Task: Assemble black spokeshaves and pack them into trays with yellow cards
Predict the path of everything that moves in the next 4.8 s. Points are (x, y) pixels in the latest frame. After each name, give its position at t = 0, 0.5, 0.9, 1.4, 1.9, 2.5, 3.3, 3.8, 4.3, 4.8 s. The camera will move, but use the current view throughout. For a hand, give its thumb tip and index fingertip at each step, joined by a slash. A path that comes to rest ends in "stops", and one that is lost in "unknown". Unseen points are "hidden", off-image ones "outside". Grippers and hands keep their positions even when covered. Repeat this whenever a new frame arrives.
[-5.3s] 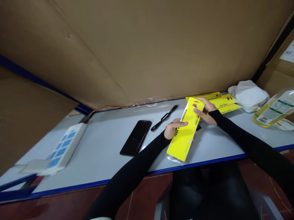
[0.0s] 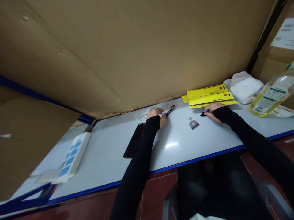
black spokeshave body: (167, 114) (167, 116) (174, 117) (176, 116) (178, 116) (189, 118) (188, 122) (187, 121) (182, 118) (186, 121)
silver spokeshave blade: (194, 125) (194, 125) (194, 125) (197, 123) (191, 117) (190, 116) (189, 120) (188, 120) (183, 118) (187, 120)
small black cap plate: (204, 114) (203, 117) hidden hidden hidden hidden hidden hidden (203, 116) (196, 115)
left hand: (164, 114)/(163, 112) (167, 119)/(167, 118) (176, 114)/(174, 114) (177, 115)/(182, 114) (182, 114)/(184, 113) (189, 116)/(190, 120) (190, 118)/(189, 118) (189, 117)/(186, 118) (182, 114)/(180, 116) (187, 118)/(185, 119)
right hand: (204, 113)/(205, 114) (204, 116)/(205, 116) (193, 127)/(192, 118) (194, 126)/(196, 120) (191, 114)/(192, 110) (189, 114)/(195, 114) (190, 117)/(187, 118) (189, 118)/(188, 118) (204, 116)/(203, 114) (194, 115)/(197, 114)

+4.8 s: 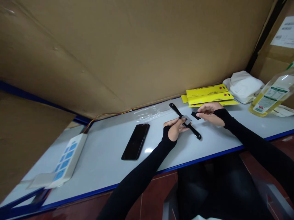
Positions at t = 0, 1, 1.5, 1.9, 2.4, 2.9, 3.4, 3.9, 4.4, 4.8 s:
small black cap plate: (196, 116) (189, 122) (189, 122) (188, 122) (188, 122) (182, 118) (186, 121) stops
left hand: (187, 118)/(185, 120) (188, 120)/(188, 120) (190, 119)/(189, 120) (189, 117)/(188, 119) (189, 117)/(188, 120) (183, 113)/(182, 117) (188, 117)/(186, 119) stops
right hand: (194, 115)/(197, 114) (187, 125)/(190, 120) (188, 126)/(190, 121) (188, 122)/(188, 119) (188, 121)/(187, 120) (189, 121)/(186, 118) (199, 121)/(196, 122) (200, 124)/(199, 123) (196, 123)/(192, 119) (196, 121)/(194, 121)

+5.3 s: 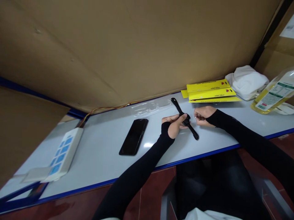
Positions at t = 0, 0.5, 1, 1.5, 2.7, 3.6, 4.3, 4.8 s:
small silver thumb screw: (196, 117) (189, 116) (188, 117) (189, 119) stops
right hand: (198, 119)/(196, 118) (189, 120)/(192, 117) (189, 117)/(189, 117) (192, 120)/(195, 124) (188, 121)/(192, 121) (186, 123)/(192, 122) (189, 120)/(196, 123) (189, 121)/(201, 125)

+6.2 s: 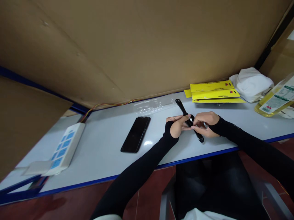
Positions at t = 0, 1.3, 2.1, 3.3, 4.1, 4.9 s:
right hand: (193, 126)/(196, 127) (191, 122)/(199, 123) (193, 123)/(198, 122) (191, 124)/(196, 124) (193, 125)/(195, 120) (191, 124)/(199, 124)

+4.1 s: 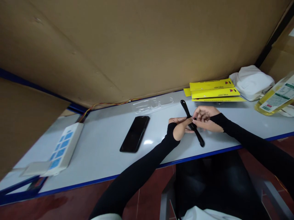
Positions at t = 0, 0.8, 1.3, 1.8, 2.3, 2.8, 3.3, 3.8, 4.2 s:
right hand: (192, 124)/(195, 119) (191, 123)/(199, 123) (192, 124)/(195, 125) (191, 123)/(189, 117) (191, 123)/(193, 123) (192, 124)/(200, 125) (191, 123)/(196, 121) (191, 124)/(197, 125) (191, 126)/(196, 126)

